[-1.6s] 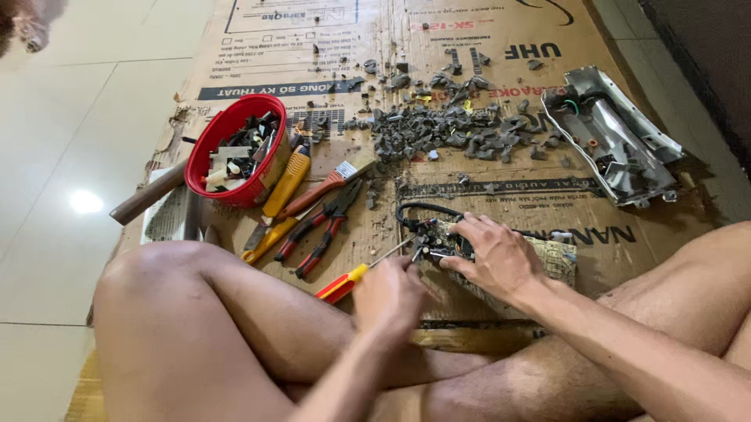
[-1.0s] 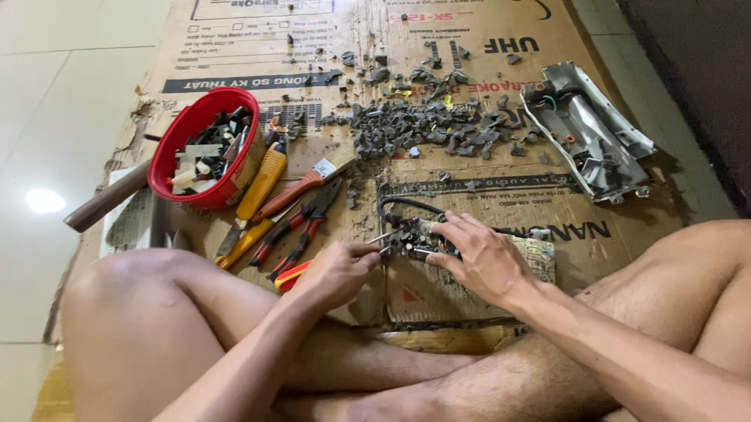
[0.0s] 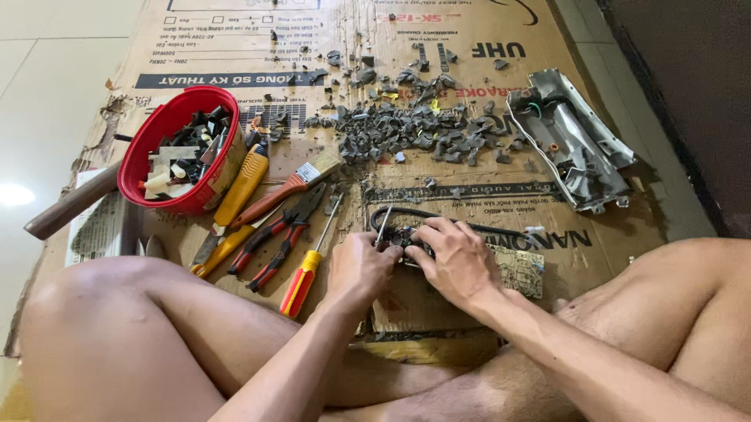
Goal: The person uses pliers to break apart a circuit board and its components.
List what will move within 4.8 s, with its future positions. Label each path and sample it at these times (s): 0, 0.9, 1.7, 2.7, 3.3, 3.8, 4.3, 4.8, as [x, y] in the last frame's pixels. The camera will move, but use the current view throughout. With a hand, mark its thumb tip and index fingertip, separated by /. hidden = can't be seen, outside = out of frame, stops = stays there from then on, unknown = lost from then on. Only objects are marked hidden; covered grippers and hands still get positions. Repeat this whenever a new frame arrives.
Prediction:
circuit board with black cable: [469, 258] [478, 271] [461, 266] [467, 266] [458, 275] [453, 268] [451, 270] [460, 270]
red and black pliers: [283, 232] [283, 232] [278, 229] [279, 232] [339, 279] [350, 252] [353, 254] [340, 268]
small wooden-handled screwdriver: [379, 238] hidden [315, 254] stops
left hand: [402, 255]/[393, 255] [379, 239]/[372, 255] [326, 272]/[319, 261] [263, 239]/[262, 238] [338, 276]/[324, 291] [352, 255]/[331, 262] [356, 263]/[334, 259] [350, 274]/[324, 272]
right hand: [414, 247]/[415, 242] [421, 260]/[425, 254] [415, 263]/[439, 250] [442, 288]/[449, 251] [420, 265]/[449, 248] [422, 274]/[445, 248] [421, 279]/[443, 255] [414, 279]/[438, 254]

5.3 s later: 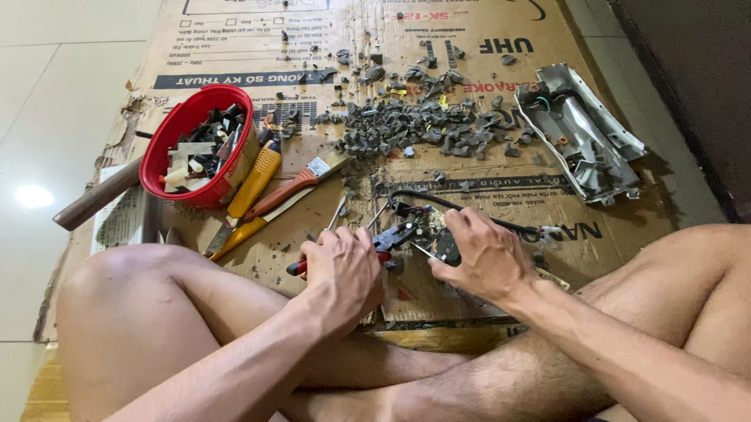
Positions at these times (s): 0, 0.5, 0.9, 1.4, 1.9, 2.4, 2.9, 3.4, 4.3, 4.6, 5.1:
circuit board with black cable: [467, 252] [472, 239] [479, 227] [486, 237] [492, 237] [486, 240] [491, 226] [494, 219] [494, 226] [496, 228] [498, 235]
red and black pliers: [361, 250] [373, 248] [376, 232] [375, 255] [353, 225] [353, 225] [356, 224] [353, 232] [396, 253] [394, 251] [396, 258]
left hand: [363, 256]/[346, 252] [380, 252]/[372, 267] [391, 250]/[387, 258] [383, 276]/[376, 280] [436, 238]/[432, 238] [237, 141]/[200, 128] [364, 260]/[341, 236] [340, 232]/[339, 226] [385, 269]/[379, 251] [377, 258]/[381, 237] [393, 280]/[383, 277]
right hand: [427, 262]/[454, 235] [432, 242]/[463, 217] [446, 231]/[478, 214] [459, 226]/[455, 220] [438, 248]/[435, 247] [444, 227]/[449, 208] [445, 229]/[442, 221] [476, 234]/[466, 201] [486, 240]/[472, 208] [486, 245]/[477, 214] [480, 252]/[477, 217]

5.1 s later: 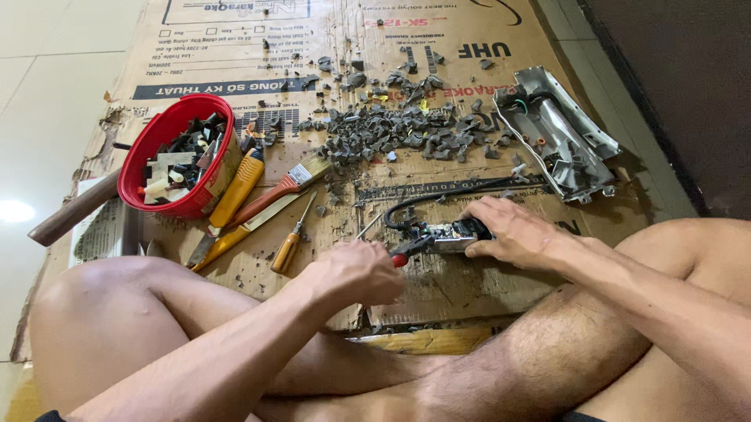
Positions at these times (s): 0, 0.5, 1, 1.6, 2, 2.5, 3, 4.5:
circuit board with black cable: [481, 236] [478, 236] [480, 240] [480, 240] [480, 240] [482, 237] [469, 234] [477, 251]
red and black pliers: [381, 263] [382, 281] [339, 253] [314, 215] [314, 215] [314, 215] [314, 215] [374, 240]
left hand: [379, 284]/[370, 282] [397, 292]/[396, 300] [364, 246]/[358, 262] [393, 243]/[398, 240] [356, 258]/[362, 256] [369, 242]/[371, 242] [216, 148]/[210, 145] [373, 251]/[357, 242]
right hand: [464, 253]/[461, 219] [428, 248]/[437, 218] [468, 221]/[462, 212] [409, 237]/[404, 234] [455, 217]/[454, 208] [467, 259]/[468, 221] [439, 260]/[461, 217] [434, 234]/[466, 220]

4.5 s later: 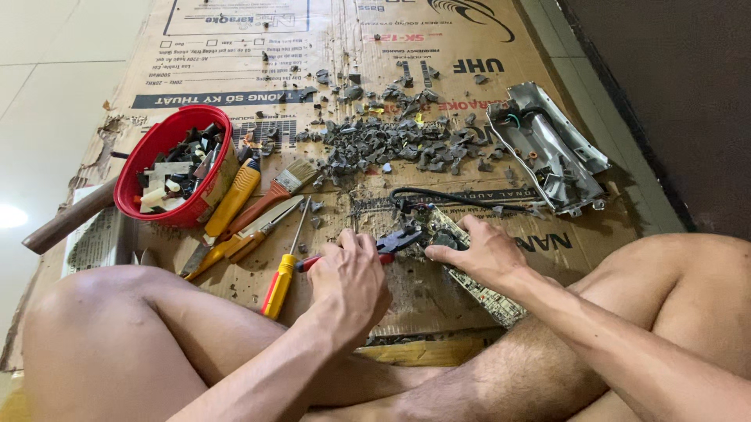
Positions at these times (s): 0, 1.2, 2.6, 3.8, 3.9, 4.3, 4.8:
circuit board with black cable: [467, 264] [464, 257] [456, 251] [457, 262] [457, 261] [455, 261] [459, 254]
red and black pliers: [366, 251] [380, 274] [356, 289] [337, 246] stops
left hand: [365, 262]/[350, 253] [397, 275]/[394, 284] [378, 290]/[375, 301] [335, 273]/[315, 248] [347, 296]/[317, 263] [335, 265]/[314, 249] [271, 195]/[271, 192]
right hand: [425, 247]/[458, 233] [434, 246]/[454, 226] [441, 229]/[447, 243] [434, 232]/[436, 229] [435, 231]/[434, 227] [433, 232]/[436, 233] [445, 236]/[446, 231]

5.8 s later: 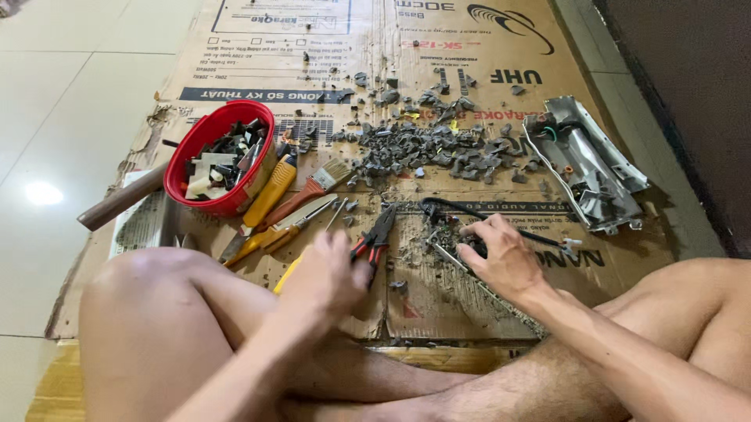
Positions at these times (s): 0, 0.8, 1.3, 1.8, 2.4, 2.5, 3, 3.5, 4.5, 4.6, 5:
circuit board with black cable: [479, 267] [479, 264] [472, 277] [471, 279] [471, 281] [469, 279] [462, 280] [466, 278] [467, 285] stops
red and black pliers: [372, 244] [392, 253] [395, 258] [408, 274] [398, 280] [403, 283] [394, 280] [337, 233] [354, 243] stops
left hand: [363, 268]/[347, 248] [370, 257]/[371, 241] [387, 265]/[375, 249] [407, 285]/[396, 280] [403, 299]/[399, 304] [406, 301]/[406, 305] [397, 297]/[398, 303] [368, 252]/[351, 257] [256, 166]/[248, 161] [314, 189]/[316, 185] [415, 314]/[421, 276]
right hand: [461, 248]/[462, 240] [456, 282]/[475, 250] [443, 292]/[461, 255] [447, 296]/[461, 255] [449, 257]/[452, 240] [453, 260]/[448, 249] [456, 241]/[448, 240] [452, 245]/[451, 251] [431, 271]/[430, 267] stops

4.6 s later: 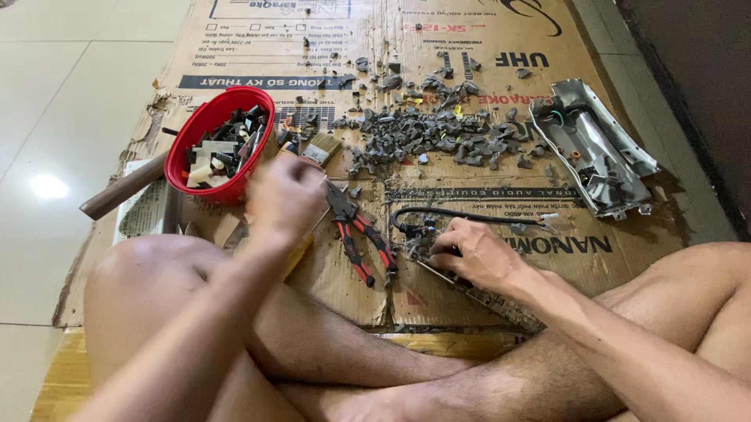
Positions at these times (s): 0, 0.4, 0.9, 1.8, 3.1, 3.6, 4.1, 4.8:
circuit board with black cable: [469, 272] [469, 271] [469, 272] [468, 275] [505, 221] [451, 201] [454, 212] [428, 234]
yellow and red screwdriver: [302, 244] [302, 244] [302, 244] [302, 244] [309, 240] [330, 241] [349, 234] [430, 296]
left hand: [316, 175]/[318, 171] [420, 299]/[426, 263] [418, 305]/[422, 287] [421, 297]/[419, 260] [303, 241]/[300, 242] [343, 249]/[321, 255] [358, 252]/[349, 254] [436, 312]/[421, 307]
right hand: [435, 255]/[435, 257] [430, 258]/[434, 259] [434, 258]/[440, 263] [439, 261]/[457, 238] [499, 182]/[491, 186] [455, 229]/[459, 246] [495, 224]/[510, 216] [479, 259]/[479, 244]

